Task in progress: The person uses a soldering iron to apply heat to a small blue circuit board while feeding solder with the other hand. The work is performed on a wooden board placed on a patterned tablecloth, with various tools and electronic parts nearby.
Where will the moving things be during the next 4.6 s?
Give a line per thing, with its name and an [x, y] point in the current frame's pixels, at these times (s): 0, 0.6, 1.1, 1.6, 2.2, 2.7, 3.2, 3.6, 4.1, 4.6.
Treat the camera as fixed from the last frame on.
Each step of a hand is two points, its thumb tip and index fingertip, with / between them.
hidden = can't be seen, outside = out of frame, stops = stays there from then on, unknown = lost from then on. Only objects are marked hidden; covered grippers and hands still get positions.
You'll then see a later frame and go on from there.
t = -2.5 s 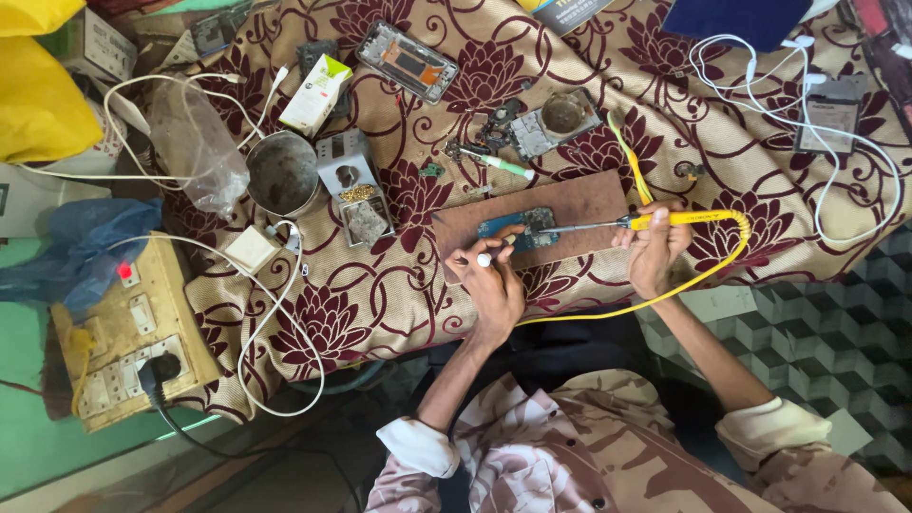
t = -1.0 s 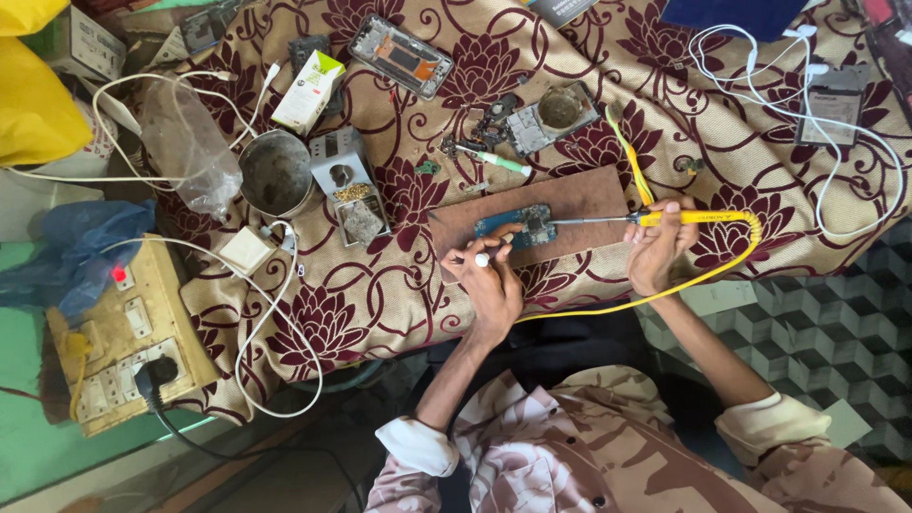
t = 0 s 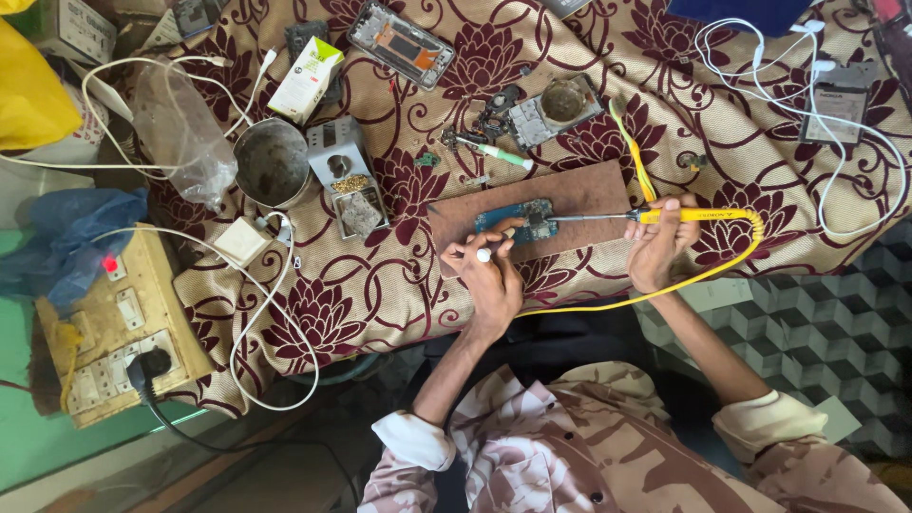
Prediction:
yellow soldering iron: [661, 217] [669, 216] [667, 217] [673, 221] [672, 227] [657, 218] [645, 213] [632, 209] [640, 212] [633, 209]
right hand: [675, 203]/[661, 211] [683, 205]/[669, 214] [678, 203]/[668, 213] [682, 208]/[672, 216] [682, 210]/[672, 222] [659, 201]/[659, 221] [632, 203]/[631, 206] [620, 197]/[623, 210] [633, 191]/[636, 215] [620, 192]/[627, 213]

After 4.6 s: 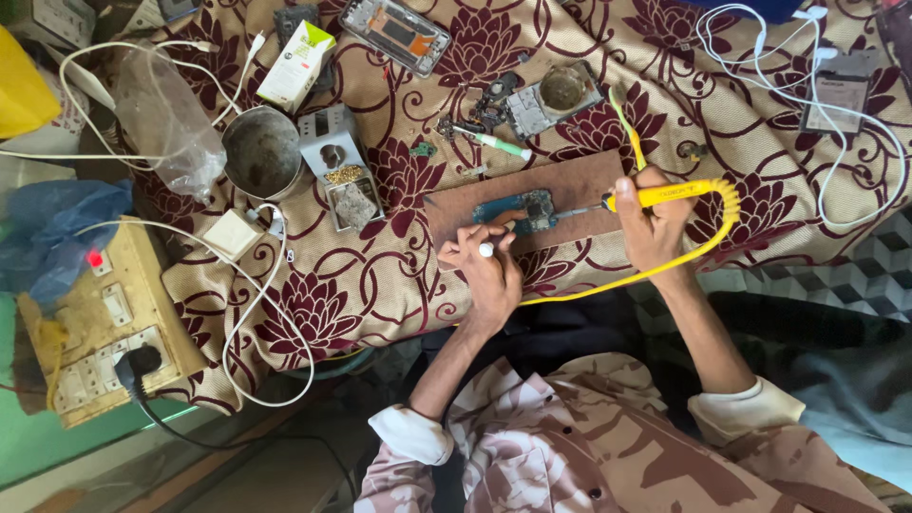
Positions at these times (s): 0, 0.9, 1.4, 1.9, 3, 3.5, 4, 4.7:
yellow soldering iron: [633, 200] [639, 203] [656, 203] [652, 233] [647, 197] [646, 224] [670, 185] [626, 100]
small white-capped screwdriver: [490, 248] [490, 244] [492, 244] [493, 244] [492, 234] [486, 228] stops
left hand: [502, 242]/[493, 226] [502, 241]/[494, 224] [506, 243]/[503, 228] [503, 242]/[497, 225] [502, 235]/[498, 219] [499, 226]/[495, 213] [502, 217]/[494, 210] [503, 225]/[506, 215]
right hand: [620, 182]/[627, 204] [628, 183]/[636, 211] [652, 179]/[648, 205] [645, 209]/[645, 237] [634, 186]/[639, 205] [639, 208]/[633, 225] [665, 181]/[670, 174] [608, 81]/[618, 86]

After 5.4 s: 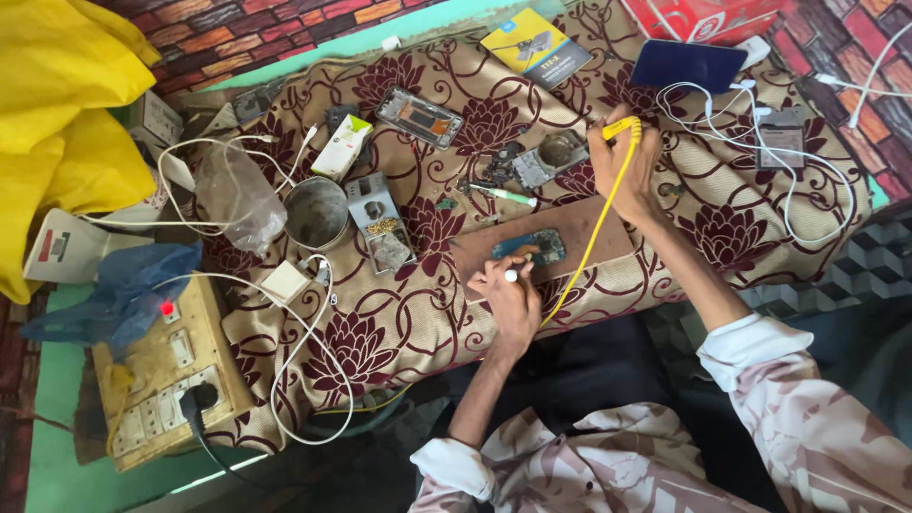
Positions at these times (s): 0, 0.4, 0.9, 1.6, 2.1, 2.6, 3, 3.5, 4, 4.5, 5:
yellow soldering iron: [611, 131] [597, 140] [657, 195] [660, 240] [655, 242] [649, 244] stops
small white-capped screwdriver: [513, 272] [513, 274] [511, 281] [505, 290] stops
left hand: [523, 274]/[519, 260] [523, 276]/[517, 261] [520, 284]/[522, 270] [516, 284]/[511, 275] [516, 286]/[513, 274] [513, 288]/[509, 274] [511, 289]/[508, 275] [512, 292]/[513, 277] [512, 288]/[516, 276] [514, 282]/[508, 272] [514, 275]/[509, 272]
right hand: [595, 127]/[606, 127] [582, 133]/[590, 145] [662, 193]/[650, 186] [668, 234]/[647, 238] [660, 237]/[641, 237] [652, 238]/[635, 240] stops

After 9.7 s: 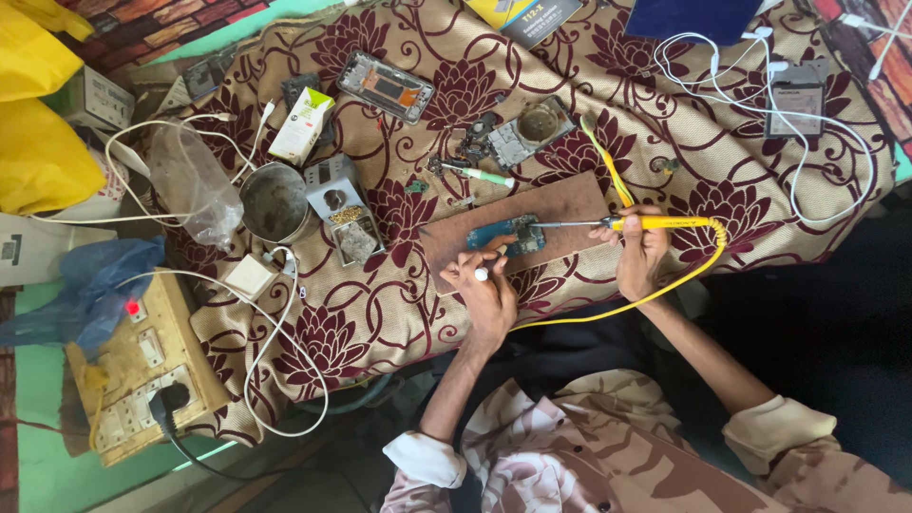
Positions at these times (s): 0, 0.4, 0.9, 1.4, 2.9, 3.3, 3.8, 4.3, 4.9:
yellow soldering iron: [633, 222] [636, 223] [634, 225] [635, 226] [643, 231] [646, 232] [665, 214] [620, 122] [619, 108]
right hand: [633, 218]/[622, 215] [637, 221]/[626, 214] [633, 221]/[622, 215] [637, 220]/[627, 216] [647, 227]/[635, 222] [653, 225]/[641, 223] [678, 208]/[661, 201] [616, 118]/[612, 118] [619, 98]/[611, 97]

